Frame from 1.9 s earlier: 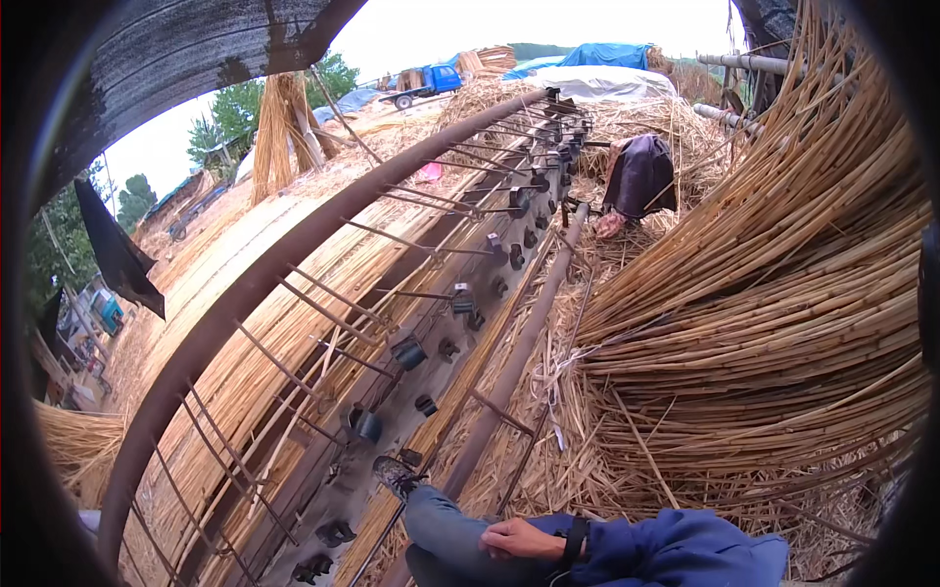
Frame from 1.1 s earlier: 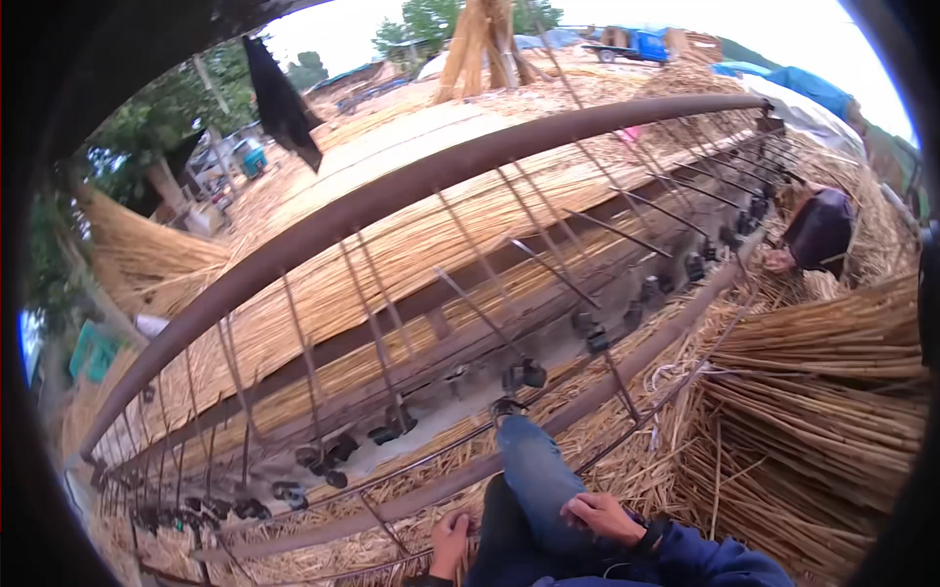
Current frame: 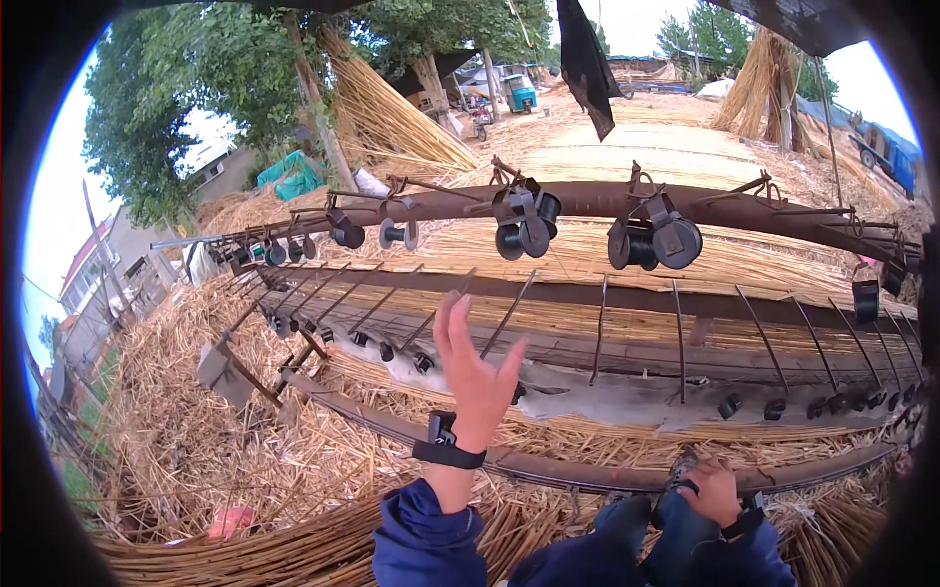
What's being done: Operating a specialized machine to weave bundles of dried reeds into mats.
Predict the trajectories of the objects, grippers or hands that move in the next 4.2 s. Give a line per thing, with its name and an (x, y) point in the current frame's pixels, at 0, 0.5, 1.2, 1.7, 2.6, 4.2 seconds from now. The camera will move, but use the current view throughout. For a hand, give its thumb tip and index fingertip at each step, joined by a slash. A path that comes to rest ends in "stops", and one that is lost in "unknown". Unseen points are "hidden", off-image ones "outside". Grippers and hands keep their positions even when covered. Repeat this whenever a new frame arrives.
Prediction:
black twine spool in metal bracket: (529, 230) (434, 209) hidden hidden hidden hidden
dark green twine spool in metal bracket: (674, 241) (674, 241) (672, 243) (616, 120) hidden hidden
left hand: (516, 339)/(467, 298) (459, 206)/(451, 202) (637, 312)/(668, 255) (627, 153)/(600, 139) (486, 536)/(485, 527) (172, 502)/(179, 502)
right hand: (680, 492)/(686, 480) (685, 496)/(691, 486) (676, 492)/(681, 483) (680, 491)/(686, 483) (695, 471)/(693, 468) unknown

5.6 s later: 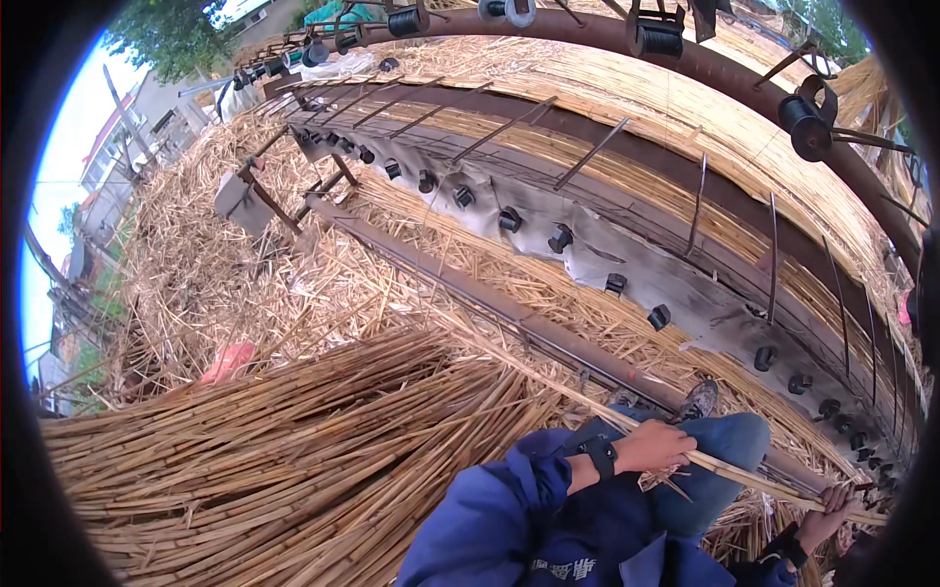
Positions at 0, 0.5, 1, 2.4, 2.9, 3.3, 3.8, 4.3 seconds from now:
thin dried reed stalk: (690, 456) (660, 413) (527, 296) (906, 350) (903, 356) (901, 337) hidden hidden
thin dried reed stalk: (690, 462) (649, 442) (530, 311) (795, 525) (792, 542) (780, 558) (668, 497) (607, 410)
left hand: (684, 462)/(683, 447) (706, 446)/(723, 428) (410, 224)/(413, 208) (697, 184)/(702, 176) (681, 177)/(679, 168) (697, 171)/(712, 153) (712, 539)/(720, 534) (684, 529)/(687, 523)

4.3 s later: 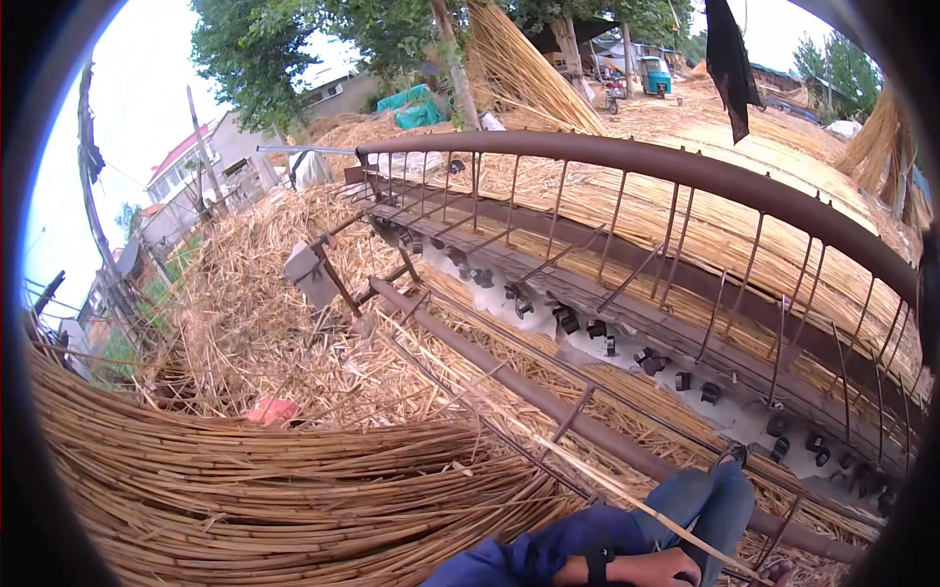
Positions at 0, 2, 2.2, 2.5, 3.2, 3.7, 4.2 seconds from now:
thin dried reed stalk: (632, 502) (837, 489) (872, 488) (889, 415) hidden hidden hidden
left hand: outside (621, 347)/(629, 341) (637, 344)/(649, 339) (604, 390)/(613, 389) (744, 455)/(739, 455) (729, 448)/(725, 449) (760, 451)/(768, 419)

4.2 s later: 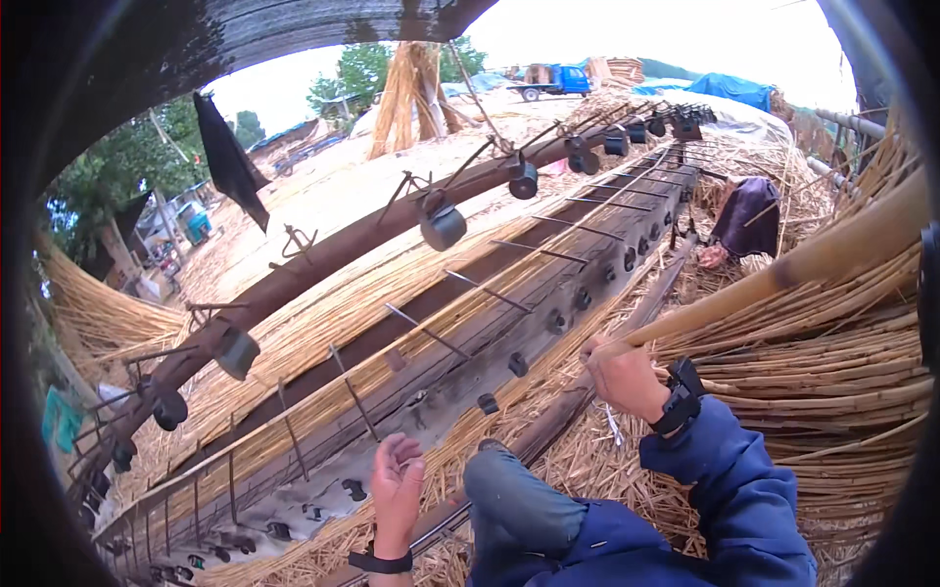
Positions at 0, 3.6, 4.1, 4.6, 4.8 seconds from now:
thick dried reed stalk: (683, 318) (556, 305) (419, 449) (251, 443) (256, 432)
left hand: (424, 462)/(403, 437) (289, 550)/(288, 534) (257, 578)/(264, 569) (237, 444)/(243, 445) (251, 432)/(265, 437)
right hand: (604, 360)/(603, 356) (577, 296)/(574, 286) (552, 319)/(545, 304) unknown

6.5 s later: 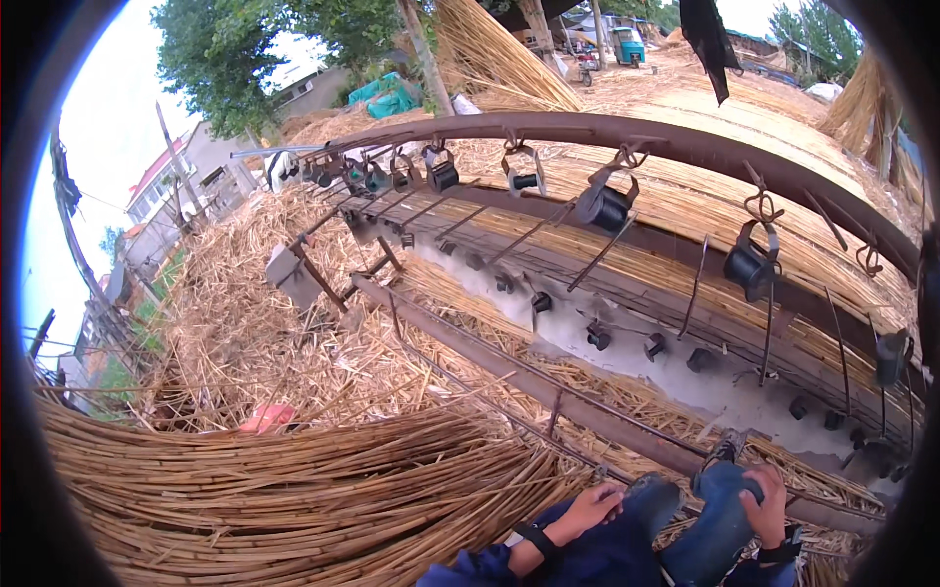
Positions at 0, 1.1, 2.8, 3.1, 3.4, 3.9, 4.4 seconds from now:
long dried reed stalk: hidden (224, 488) (705, 500) (673, 495) (562, 372) (646, 296) (851, 367)
left hand: (619, 493)/(622, 497) (213, 479)/(223, 483) (729, 525)/(742, 519) (563, 451)/(574, 439) (419, 301)/(423, 290) (667, 343)/(677, 317) (718, 280)/(721, 273)
right hand: (743, 495)/(750, 477) (746, 465)/(749, 457) unknown

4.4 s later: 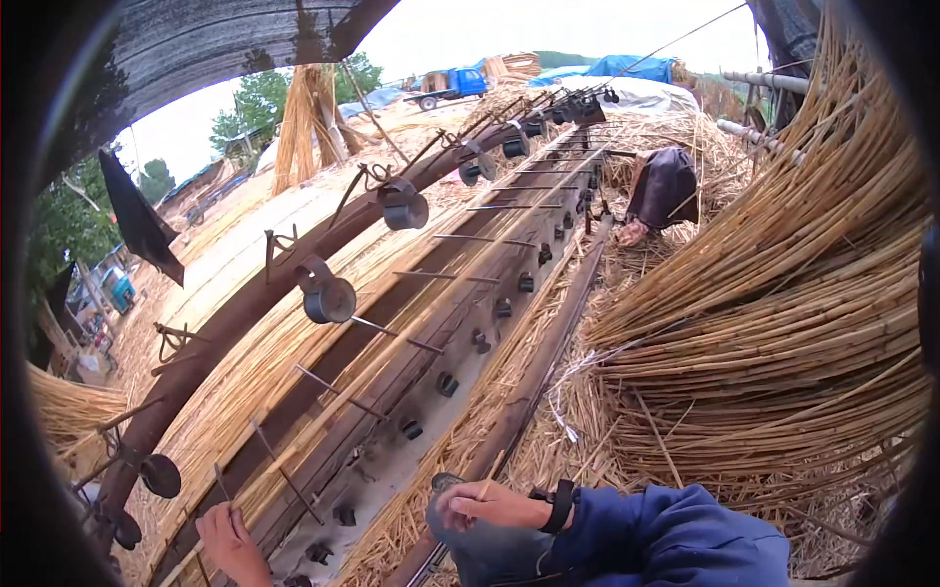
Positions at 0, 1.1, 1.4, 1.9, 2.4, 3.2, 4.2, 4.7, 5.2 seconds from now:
long dried reed stalk: (374, 367) (240, 472) (240, 472) (240, 472) (240, 472) (240, 472) (240, 472) (240, 472) hidden
thick dried reed stalk: hidden (857, 331) (621, 276) outside hidden outside (422, 369) (209, 533) (239, 469)
right hand: (452, 504)/(441, 512) (858, 321)/(852, 324) (597, 344)/(603, 340) outside outside (537, 416)/(527, 409) (442, 366)/(429, 353) (502, 442)/(491, 426) (487, 532)/(467, 515)

